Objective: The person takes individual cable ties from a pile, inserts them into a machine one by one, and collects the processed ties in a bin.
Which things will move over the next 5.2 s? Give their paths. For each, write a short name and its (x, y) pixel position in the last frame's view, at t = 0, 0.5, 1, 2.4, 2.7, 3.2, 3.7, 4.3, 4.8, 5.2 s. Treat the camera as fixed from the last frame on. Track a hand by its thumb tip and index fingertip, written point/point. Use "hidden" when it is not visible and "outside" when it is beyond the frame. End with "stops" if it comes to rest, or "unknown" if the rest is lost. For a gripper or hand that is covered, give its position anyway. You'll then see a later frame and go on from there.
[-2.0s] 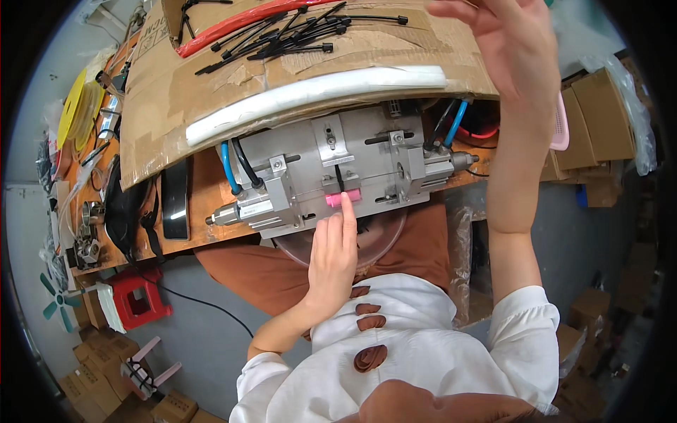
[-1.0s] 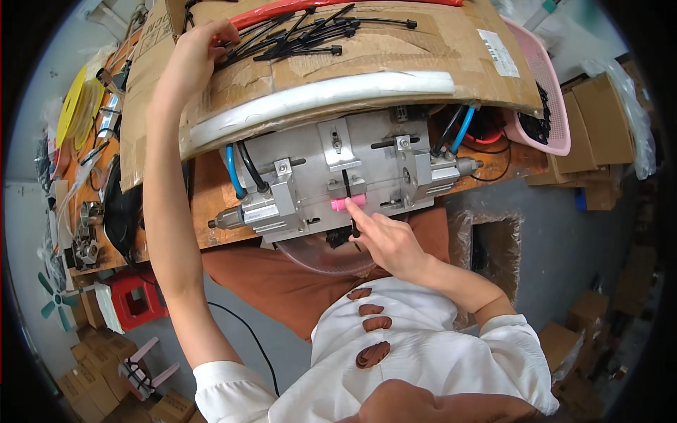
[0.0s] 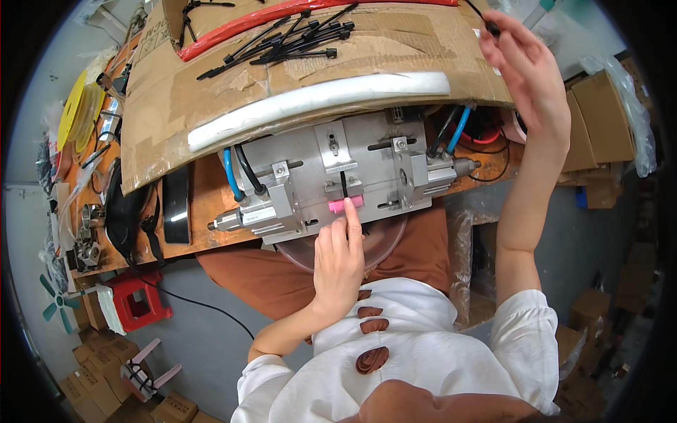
black cable tie: (346, 192) (347, 217) hidden hidden hidden hidden hidden hidden hidden hidden
black cable tie: (478, 13) (356, 205) (352, 209) hidden hidden hidden hidden hidden hidden hidden
black cable tie: hidden hidden hidden (278, 108) (338, 193) (346, 194) hidden hidden hidden hidden
black cable tie: hidden hidden hidden (485, 25) (482, 54) (404, 183) (347, 200) hidden hidden hidden
black cable tie: (228, 66) (228, 66) (228, 66) (228, 66) (228, 66) (228, 66) (228, 66) (227, 86) (231, 65) (216, 75)
black cable tie: hidden hidden (258, 39) (258, 39) (258, 39) (258, 39) (258, 39) (230, 41) hidden hidden
left hand: (352, 237)/(347, 201) (341, 248)/(332, 206) (288, 186)/(279, 135) (301, 174)/(292, 153) (351, 240)/(347, 203) (346, 248)/(346, 204) (301, 232)/(290, 187) (270, 99)/(256, 88) (254, 81)/(245, 78) (239, 107)/(233, 94)
right hand: (496, 38)/(482, 24) (377, 246)/(363, 212) (384, 207)/(358, 167) (490, 62)/(483, 40) (500, 96)/(493, 71) (408, 204)/(416, 172) (360, 239)/(347, 200) (243, 38)/(238, 36) outside (337, 67)/(327, 57)

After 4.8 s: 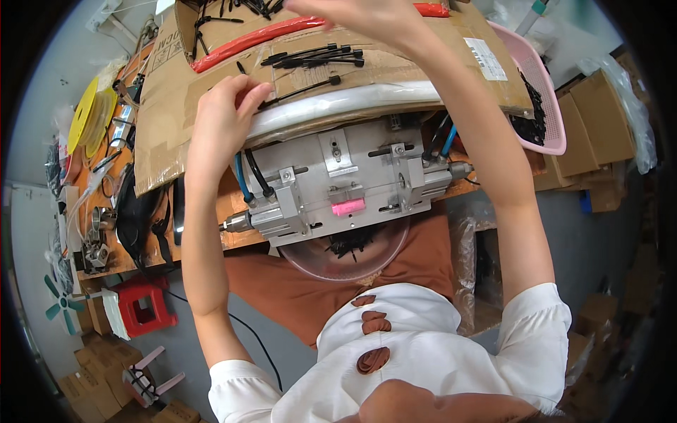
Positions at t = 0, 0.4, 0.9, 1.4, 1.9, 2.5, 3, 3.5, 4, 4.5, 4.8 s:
black cable tie: (245, 74) (229, 83) (340, 201) (348, 194) hidden hidden hidden hidden hidden hidden hidden
black cable tie: (301, 91) (305, 74) (448, 54) (408, 186) (349, 202) hidden hidden hidden hidden hidden hidden
black cable tie: hidden hidden hidden hidden hidden (342, 38) (405, 27) (422, 21) (474, 73) (350, 201) (354, 203)
black cable tie: hidden hidden (317, 78) (317, 78) (317, 78) (317, 78) (286, 89) (298, 115) (348, 195) hidden hidden
left hand: (265, 90)/(257, 87) (251, 114)/(245, 102) (346, 250)/(345, 210) (347, 239)/(351, 193) (371, 78)/(349, 68) (352, 247)/(353, 208) (368, 99)/(352, 76) (309, 168)/(308, 153) (357, 239)/(353, 201) (339, 270)/(329, 231) (322, 175)/(315, 135)
right hand: (288, 11)/outside (342, 78)/(332, 68) (457, 89)/(450, 66) (413, 207)/(414, 183) (359, 244)/(350, 209) (383, 43)/(369, 31) (416, 39)/(411, 38) (419, 47)/(424, 41) (465, 119)/(465, 101) (360, 245)/(353, 208) (374, 224)/(364, 186)

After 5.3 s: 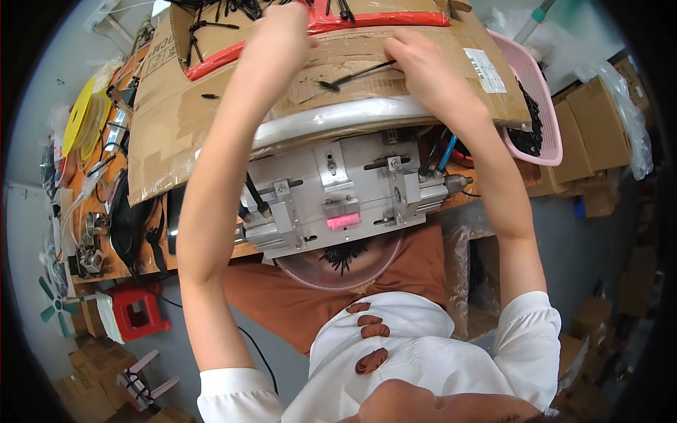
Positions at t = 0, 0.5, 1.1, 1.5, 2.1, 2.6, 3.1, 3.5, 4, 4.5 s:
black cable tie: (319, 144) (335, 213) (343, 211) hidden hidden hidden hidden hidden hidden hidden
black cable tie: (366, 71) (442, 98) (389, 221) (342, 213) hidden hidden hidden hidden hidden hidden
short black plastic scrap: (210, 96) (210, 96) (210, 96) (210, 96) (210, 96) (190, 106) hidden hidden hidden hidden
bunch of black cable ties: hidden hidden hidden hidden outside outside outside outside (277, 6) (288, 29)
left hand: (299, 47)/(285, 40) (340, 261)/(335, 228) (348, 257)/(339, 219) (327, 274)/(312, 238) (373, 282)/(365, 274) (370, 279)/(360, 274) (355, 286)/(353, 281) (358, 285)/(355, 285) (361, 283)/(360, 275) (197, 126)/(184, 107)
right hand: (392, 60)/(387, 50) (453, 130)/(449, 112) (388, 238)/(388, 208) (351, 254)/(343, 219) (292, 60)/(292, 52) (218, 103)/(222, 98) (533, 85)/(531, 74) (242, 14)/outside (277, 30)/(275, 25) (336, 57)/(335, 46)

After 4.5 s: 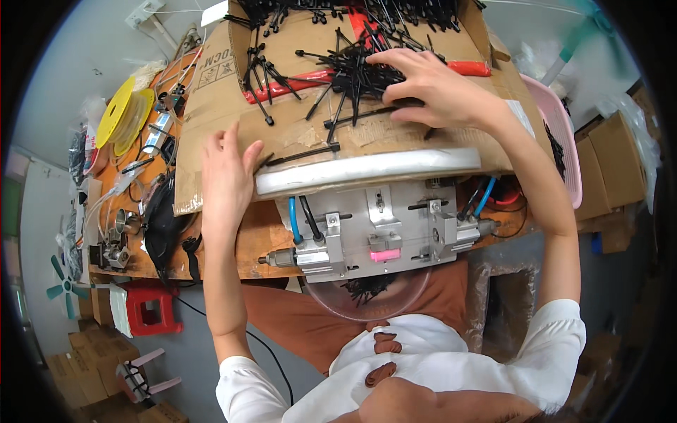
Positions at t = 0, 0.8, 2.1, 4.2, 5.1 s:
bunch of black cable ties: (365, 76) (385, 111) stops
black cable tie: (262, 163) (269, 150) (285, 132) (385, 244) hidden
black cable tie: (304, 154) (304, 154) (304, 154) (304, 154) (278, 127)
left hand: (257, 147)/(246, 126) (251, 170)/(255, 158) (264, 160)/(268, 148) (380, 288)/(385, 253) (282, 126)/(279, 116)
right hand: (397, 103)/(397, 92) (325, 77)/(318, 79) (414, 29)/(398, 19) (426, 268)/(434, 239) (340, 95)/(333, 78)

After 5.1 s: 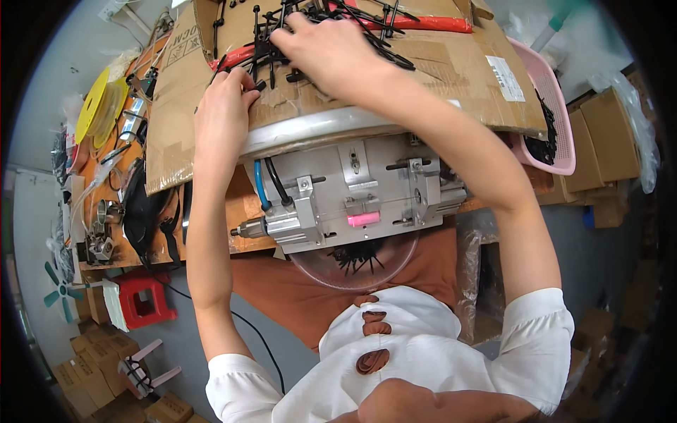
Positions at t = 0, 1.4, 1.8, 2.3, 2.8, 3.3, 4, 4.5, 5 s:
black cable tie: (238, 93) (310, 182) (361, 209) (370, 218) hidden hidden hidden hidden hidden
black cable tie: hidden hidden (528, 67) (393, 211) (365, 215) (368, 219) hidden hidden hidden
black cable tie: hidden hidden hidden hidden (265, 60) (268, 106) (362, 210) (362, 209) hidden
black cable tie: hidden hidden hidden hidden hidden hidden hidden (505, 97) (365, 216)
left hand: (245, 93)/(242, 83) (331, 227)/(317, 186) (367, 251)/(365, 215) (307, 171)/(320, 137) (251, 79)/(270, 65) (277, 168)/(275, 108) (363, 254)/(367, 216) (363, 253)/(368, 216) (336, 257)/(330, 217)
right hand: (305, 55)/(295, 39) outside (532, 69)/(516, 57) (390, 248)/(395, 213) (368, 254)/(366, 217) (379, 56)/(374, 42) (501, 36)/(483, 7) (480, 158)/(487, 142) (370, 254)/(366, 221)

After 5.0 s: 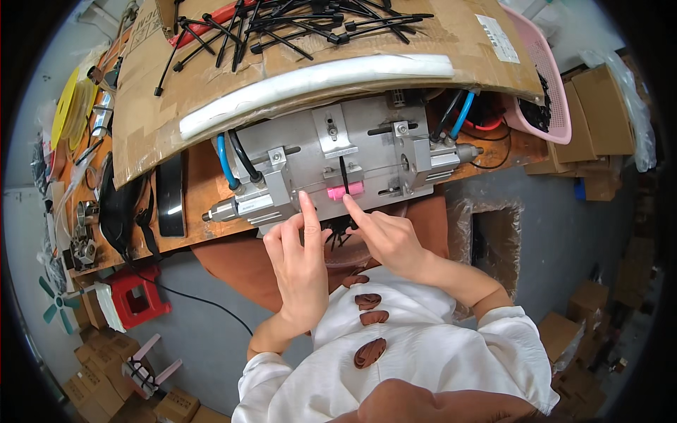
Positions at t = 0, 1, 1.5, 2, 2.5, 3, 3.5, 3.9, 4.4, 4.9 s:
black cable tie: hidden (286, 58) (339, 180) (343, 169) hidden hidden hidden hidden hidden hidden
black cable tie: hidden outside (469, 30) (406, 163) (345, 186) (356, 195) hidden hidden hidden hidden
black cable tie: hidden hidden hidden hidden hidden (261, 114) (343, 180) (351, 207) hidden hidden
black cable tie: hidden (395, 26) (395, 26) (395, 26) (395, 26) (370, 19) (505, 40) (359, 192) (354, 201) hidden
black cable tie: hidden hidden hidden hidden hidden (300, 34) (300, 34) (300, 34) (292, 119) (344, 181)
left hand: (319, 235)/(307, 192) (246, 87)/(251, 75) (356, 230)/(347, 190) (353, 216)/(347, 168) outside (277, 183)/(264, 149) (351, 229)/(351, 187) (257, 92)/(276, 69) (290, 199)/(298, 137) (350, 230)/(347, 188)
right hand: (355, 230)/(348, 194) outside (494, 69)/(476, 43) (398, 208)/(407, 169) (353, 229)/(348, 191) (391, 20)/(384, 8) (486, 84)/(492, 59) (366, 234)/(360, 197) (377, 222)/(378, 175) (425, 166)/(440, 125)

